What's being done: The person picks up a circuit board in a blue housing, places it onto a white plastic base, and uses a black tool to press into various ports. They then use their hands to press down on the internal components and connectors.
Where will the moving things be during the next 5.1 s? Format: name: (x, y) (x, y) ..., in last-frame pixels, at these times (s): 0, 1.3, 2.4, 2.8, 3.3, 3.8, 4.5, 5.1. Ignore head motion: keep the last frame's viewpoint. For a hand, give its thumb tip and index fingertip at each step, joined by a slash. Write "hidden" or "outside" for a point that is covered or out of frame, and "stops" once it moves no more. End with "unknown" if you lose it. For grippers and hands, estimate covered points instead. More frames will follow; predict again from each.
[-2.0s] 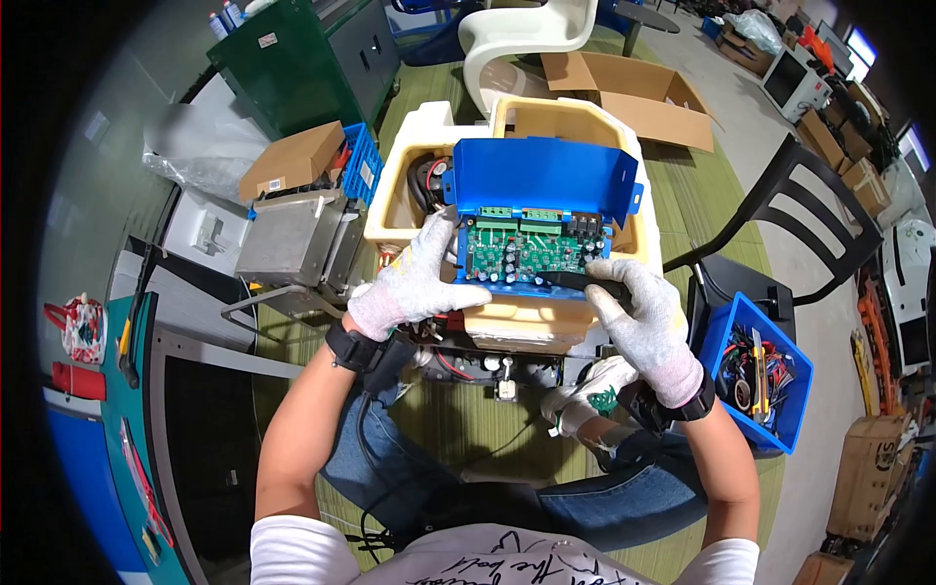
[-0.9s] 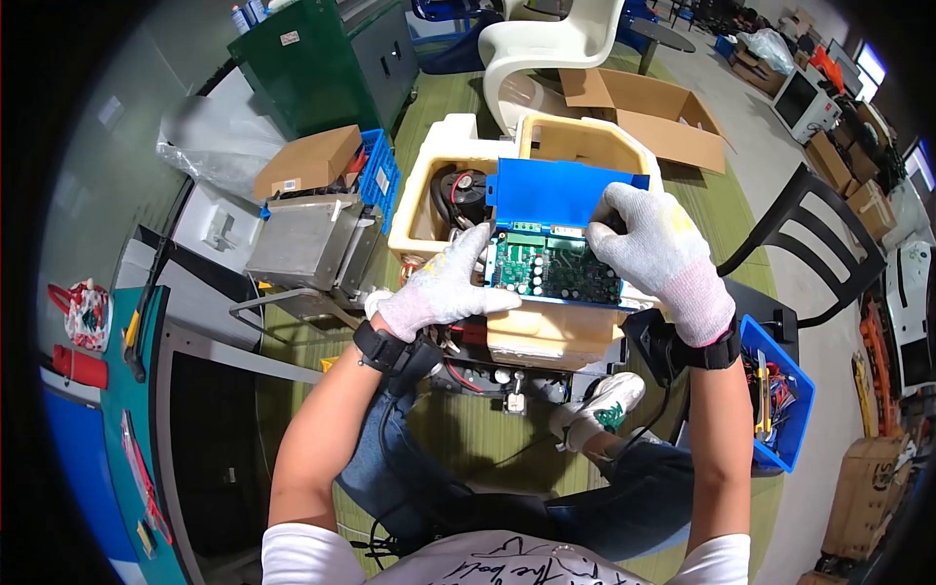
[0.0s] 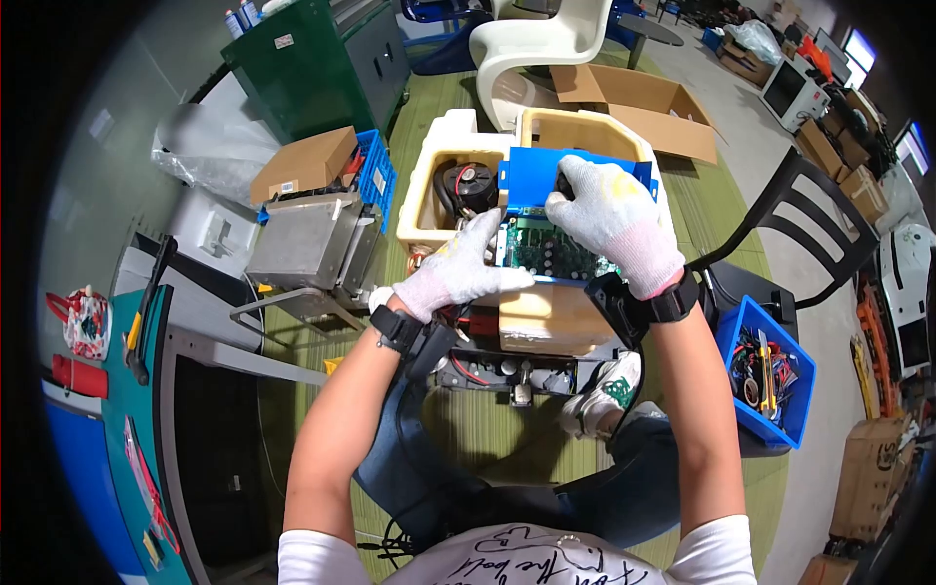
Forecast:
black screwdriver: (563, 190) (573, 255) (549, 282) (599, 241) (617, 230) (616, 231) stops
left hand: (526, 283)/(507, 208) (509, 274)/(507, 248) (508, 273)/(495, 268) (505, 279)/(491, 268) (511, 290)/(496, 258) (513, 285)/(511, 245) stops
right hand: (555, 193)/(567, 188) (558, 264)/(578, 255) (537, 293)/(554, 282) (577, 239)/(593, 237) (593, 227)/(602, 224) (599, 225)/(596, 224) stops

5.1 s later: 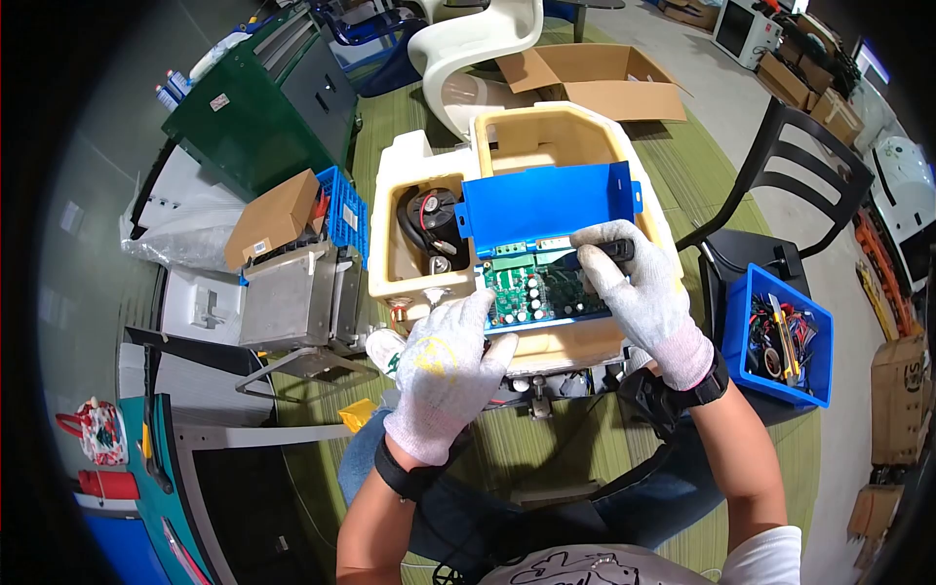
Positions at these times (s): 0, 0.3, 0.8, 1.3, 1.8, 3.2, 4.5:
black screwdriver: (597, 254) (588, 237) (543, 222) (527, 227) (520, 231) (538, 244) (541, 241)
left hand: (501, 335)/(491, 297) (506, 335)/(492, 295) (507, 343)/(493, 300) (498, 252)/(490, 217) (556, 240)/(516, 217) (501, 339)/(487, 283) (545, 347)/(504, 315)
right hand: (579, 255)/(578, 246) (568, 240)/(575, 228) (521, 241)/(530, 207) (513, 246)/(515, 211) (516, 258)/(522, 229) (525, 267)/(513, 219) (537, 264)/(523, 222)

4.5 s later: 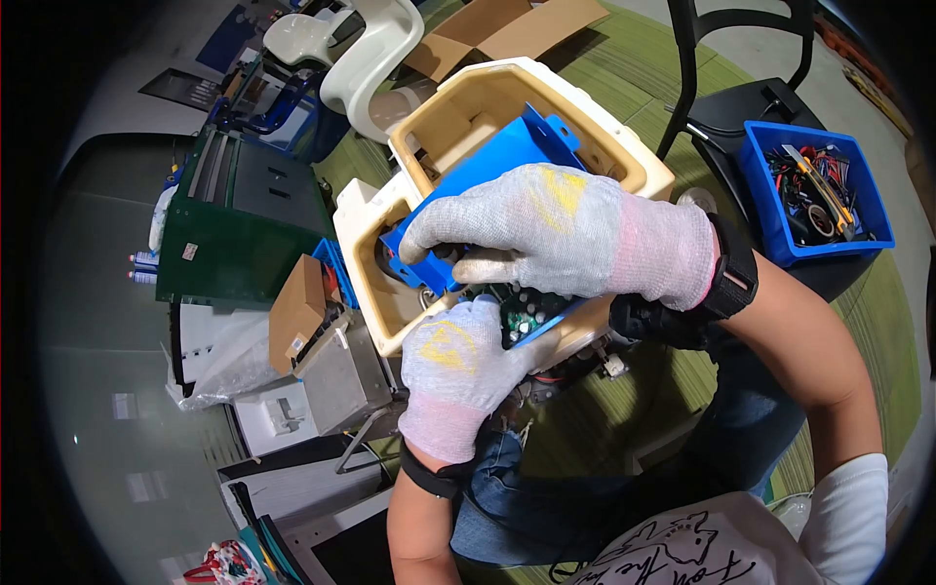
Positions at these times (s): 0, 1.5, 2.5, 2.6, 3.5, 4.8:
black screwdriver: (450, 257) (443, 296) (431, 321) (429, 321) (435, 306) (430, 310)
left hand: (547, 342)/(490, 328) (517, 352)/(472, 317) (518, 353)/(492, 317) (518, 354)/(494, 317) (518, 354)/(491, 315) (516, 366)/(488, 300)
right hand: (462, 283)/(418, 253) (452, 318)/(419, 288) (465, 339)/(400, 308) (456, 341)/(397, 310) (450, 326)/(411, 297) (442, 324)/(404, 300)

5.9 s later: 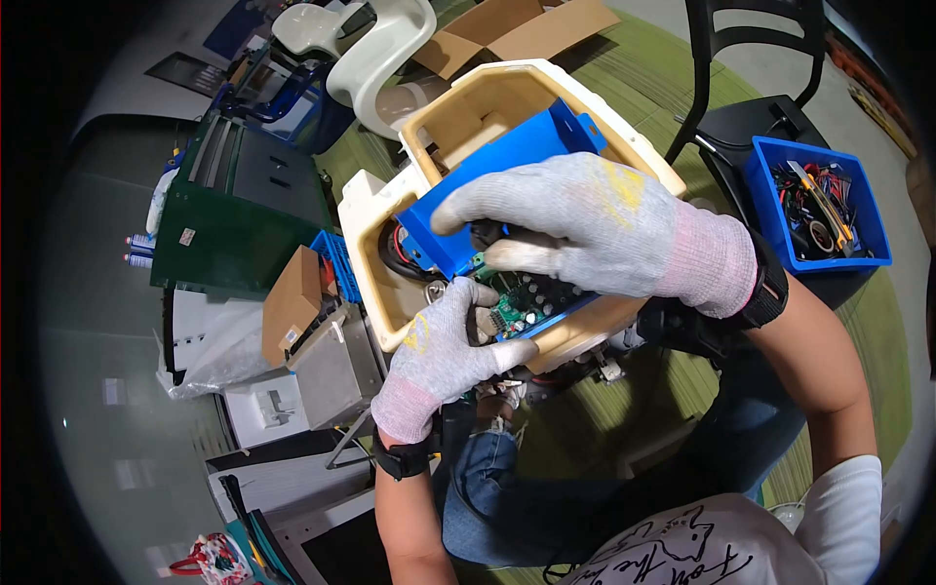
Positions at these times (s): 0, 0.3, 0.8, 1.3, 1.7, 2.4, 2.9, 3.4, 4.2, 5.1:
black screwdriver: (487, 234) (520, 234) (521, 241) (522, 245) (526, 264) (525, 228) (522, 250) (524, 250) (511, 248) (575, 201)
right hand: (503, 257)/(457, 230) (522, 266)/(482, 231) (529, 267)/(493, 238) (529, 268)/(493, 243) (528, 290)/(504, 256) (529, 254)/(497, 230) (534, 270)/(499, 250) (532, 278)/(504, 253) (516, 271)/(483, 241) (589, 221)/(553, 180)

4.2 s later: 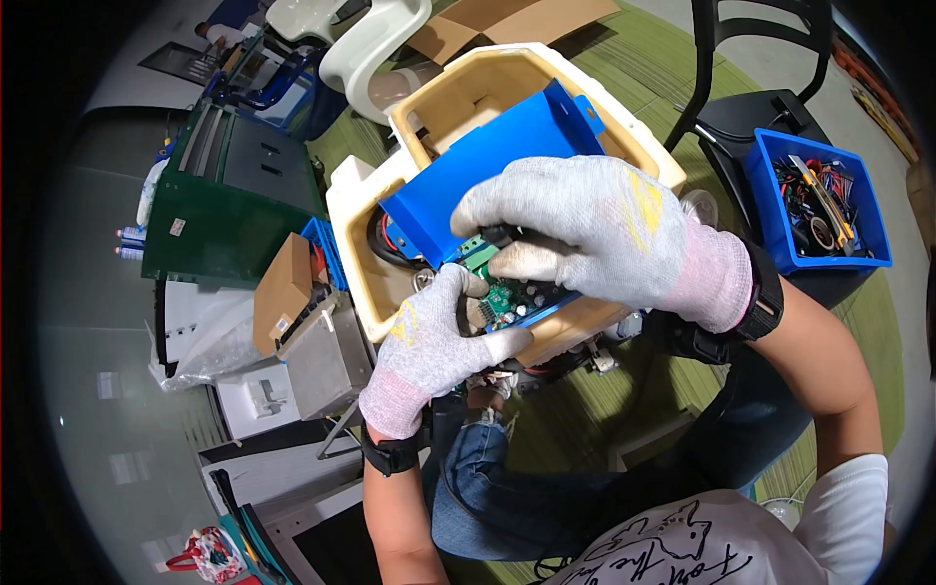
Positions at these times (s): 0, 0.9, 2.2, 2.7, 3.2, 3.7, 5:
black screwdriver: (499, 237) (569, 187) (577, 214) (566, 184) (604, 173) (575, 226) (544, 249)
right hand: (504, 262)/(469, 229) (584, 209)/(546, 163) (579, 240)/(558, 197) (575, 210)/(550, 167) (606, 197)/(579, 152) (582, 245)/(546, 210) (556, 267)/(524, 231)

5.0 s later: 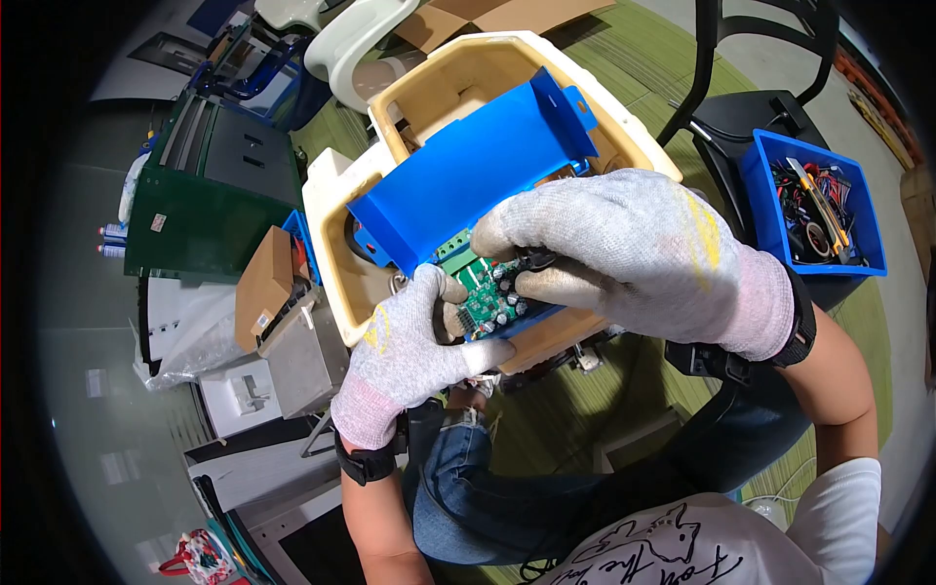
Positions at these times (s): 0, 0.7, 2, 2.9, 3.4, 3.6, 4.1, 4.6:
black screwdriver: (529, 262) (480, 287) (480, 234) (540, 210) (578, 224) (572, 222) stops
right hand: (542, 281)/(507, 242) (493, 307)/(467, 265) (480, 266)/(447, 224) (541, 243)/(498, 182) (569, 256)/(534, 202) (560, 254)/(529, 203) stops

